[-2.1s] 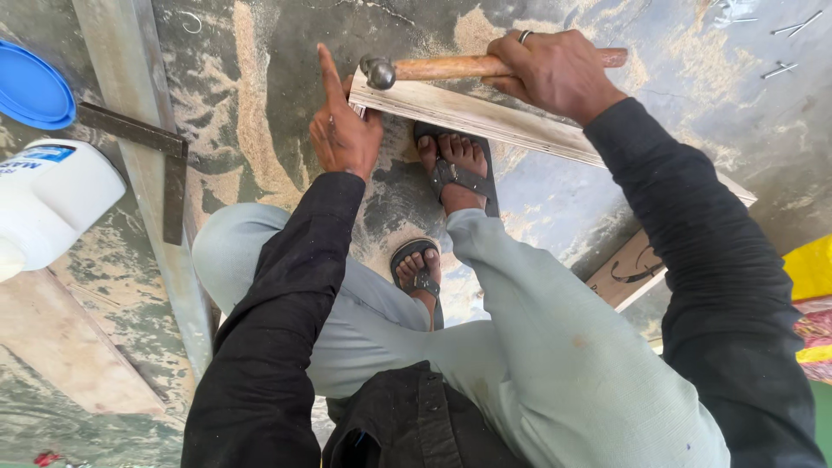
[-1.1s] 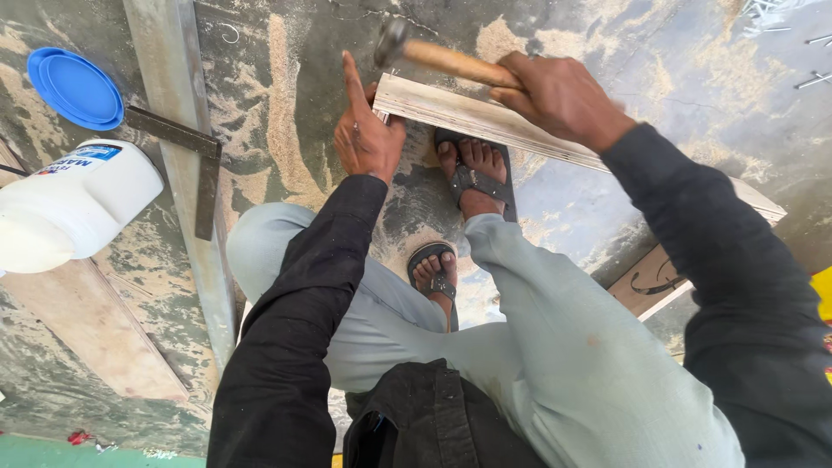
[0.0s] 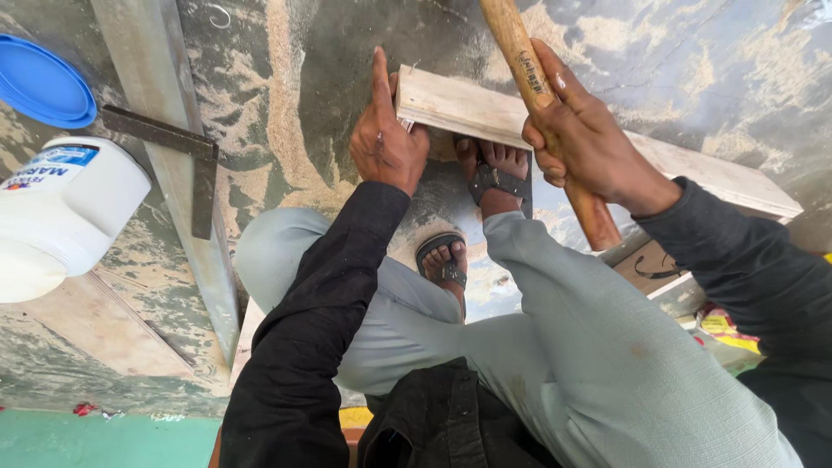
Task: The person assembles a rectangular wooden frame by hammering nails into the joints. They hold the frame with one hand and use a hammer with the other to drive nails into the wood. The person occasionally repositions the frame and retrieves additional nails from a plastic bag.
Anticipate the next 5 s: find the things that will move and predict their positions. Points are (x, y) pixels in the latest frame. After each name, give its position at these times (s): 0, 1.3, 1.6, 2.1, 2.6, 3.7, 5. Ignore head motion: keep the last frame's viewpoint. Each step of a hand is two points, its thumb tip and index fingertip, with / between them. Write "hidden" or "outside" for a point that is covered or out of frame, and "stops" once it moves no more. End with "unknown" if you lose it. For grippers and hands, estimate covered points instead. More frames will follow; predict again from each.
wooden-handled hammer: (539, 94) (516, 117) (528, 107) (536, 103) (553, 128) (536, 92) (512, 87)
rectangular wooden frame: (621, 153) (616, 153) (626, 156) (626, 157) (624, 156) (524, 119) (530, 119)
right hand: (546, 104)/(539, 44) (532, 140)/(519, 90) (544, 124)/(530, 67) (537, 122)/(538, 59) (530, 122)/(520, 106) (543, 103)/(534, 86) (530, 105)/(507, 46)

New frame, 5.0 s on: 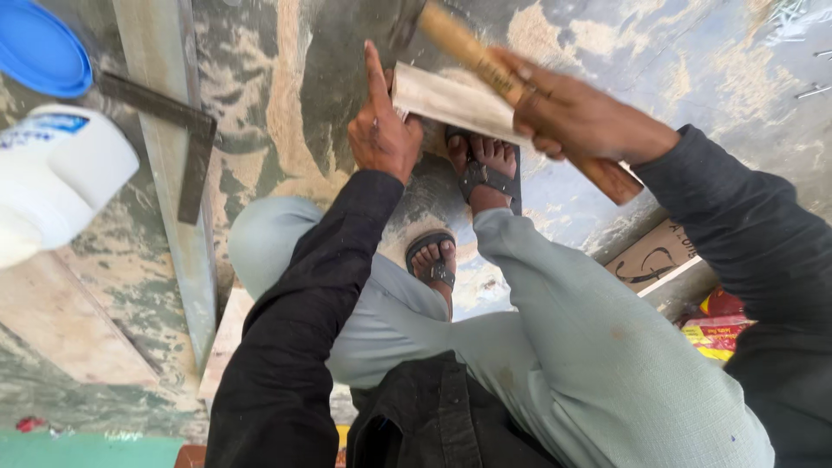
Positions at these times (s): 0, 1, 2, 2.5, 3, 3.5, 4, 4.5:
wooden-handled hammer: (507, 85) (627, 27) outside (494, 48) (508, 60) (574, 18) (601, 4) (589, 3)
rectangular wooden frame: (520, 122) (566, 109) (582, 103) (578, 114) (573, 120) (568, 116) (576, 111) (562, 114)
left hand: (405, 111)/(361, 45) (412, 106)/(364, 47) (414, 84)/(396, 29) (418, 97)/(398, 42) (418, 107)/(397, 52) (415, 103)/(394, 50) (415, 96)/(385, 46) (405, 82)/(385, 38)
right hand: (524, 100)/(503, 47) (628, 81)/(630, 42) (616, 17)/outside (520, 52)/(516, 53) (529, 64)/(525, 55) (572, 15)/(571, 14) (619, 28)/(623, 23) (548, 143)/(550, 106)

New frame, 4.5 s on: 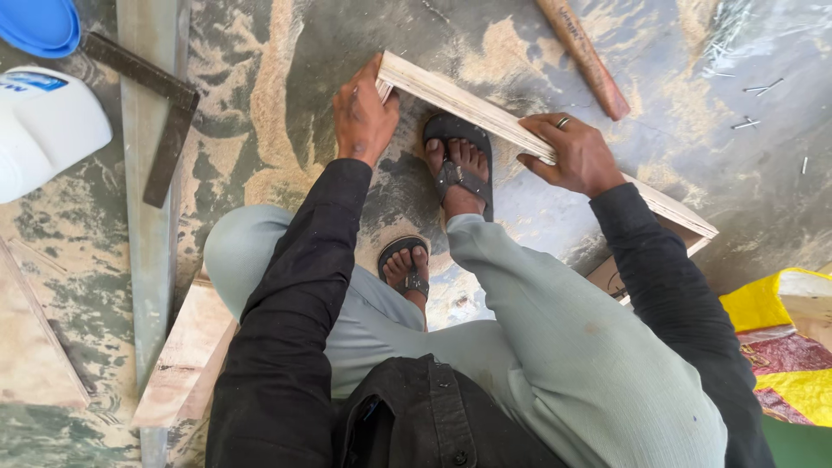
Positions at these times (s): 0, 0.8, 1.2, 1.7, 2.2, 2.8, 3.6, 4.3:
clear plastic bag of nails: (733, 32) (733, 32) (733, 32) (733, 32) (733, 32) (768, 11) outside outside
left hand: (391, 94)/(374, 51) (391, 94)/(374, 58) (397, 92)/(376, 52) (392, 129)/(340, 30) (570, 121)/(596, 82) (730, 72)/(769, 61) outside outside
right hand: (522, 157)/(524, 122) (528, 155)/(525, 123) (520, 158)/(525, 120) (719, 68)/(746, 67) (753, 83)/(787, 99) (743, 63)/(771, 68) (681, 88)/(698, 86) outside

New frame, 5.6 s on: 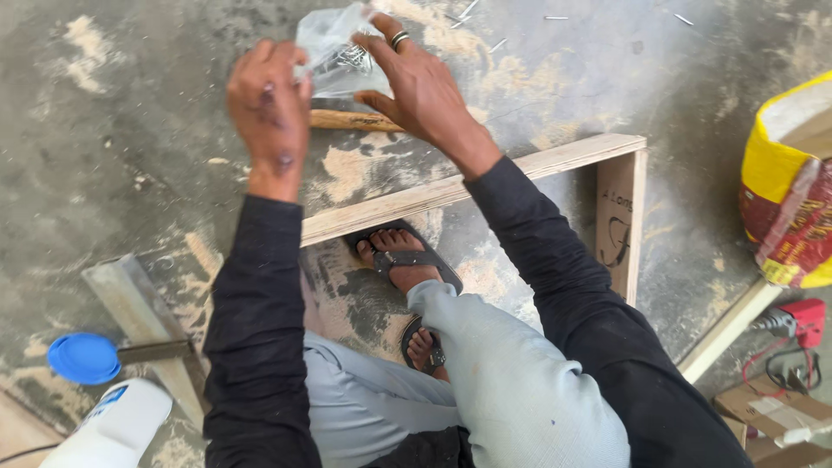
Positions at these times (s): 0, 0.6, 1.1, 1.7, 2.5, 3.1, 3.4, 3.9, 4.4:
clear plastic bag of nails: (341, 55) (342, 68) (323, 83) (334, 85) (214, 126) (223, 156) (252, 165) (265, 163) (252, 168)
left hand: (305, 67)/(300, 60) (322, 53)/(304, 65) (296, 73)/(265, 60) (326, 97)/(307, 53) (216, 172)/(163, 131) (215, 203)/(164, 169) (247, 196)/(202, 155) (261, 202)/(218, 157) (249, 200)/(207, 161)
right hand: (363, 95)/(366, 42) (481, 22)/(492, 21) (454, 6)/outside (367, 66)/(369, 70) (384, 10)/outside (371, 10)/(382, 3) (352, 57)/(351, 75) (312, 142)/(301, 127) outside

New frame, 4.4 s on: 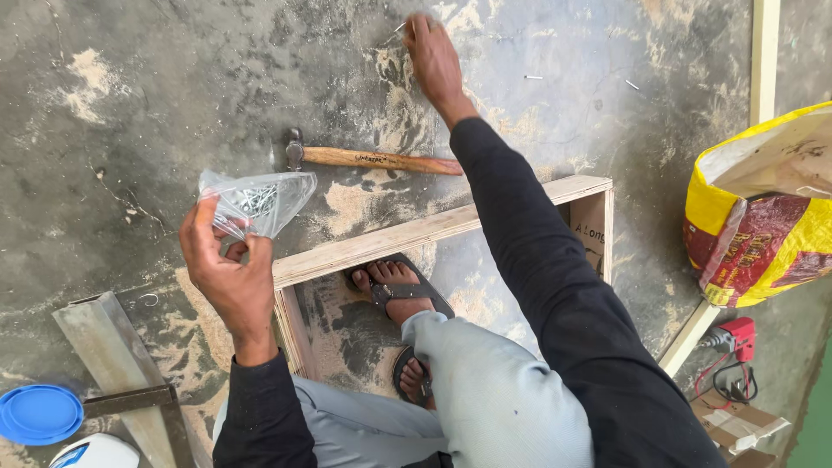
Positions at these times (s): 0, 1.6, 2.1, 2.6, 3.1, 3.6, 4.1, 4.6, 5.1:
wooden-handled hammer: (368, 159) (368, 159) (368, 159) (368, 159) (368, 159) (368, 159) (368, 159) (368, 159) (326, 143)
clear plastic bag of nails: (256, 203) (291, 172) (231, 310) (200, 309) (243, 292) (319, 322) hidden hidden hidden
steel nail: (533, 77) (624, 92) hidden hidden hidden hidden hidden hidden hidden
left hand: (255, 235)/(218, 196) (186, 234)/(200, 215) (168, 297)/(177, 328) (132, 339)/(133, 350) (142, 370)/(145, 363) (357, 305)/(330, 285) (376, 280)/(386, 237) (321, 281)/(359, 243) outside
right hand: (391, 19)/(400, 11) (609, 79)/(628, 58) (614, 76)/(624, 72) (618, 88)/(626, 71) (612, 94)/(630, 73) (466, 143)/(449, 162) (369, 277)/(368, 266) (362, 135)/(361, 119) (353, 124)/(349, 98)

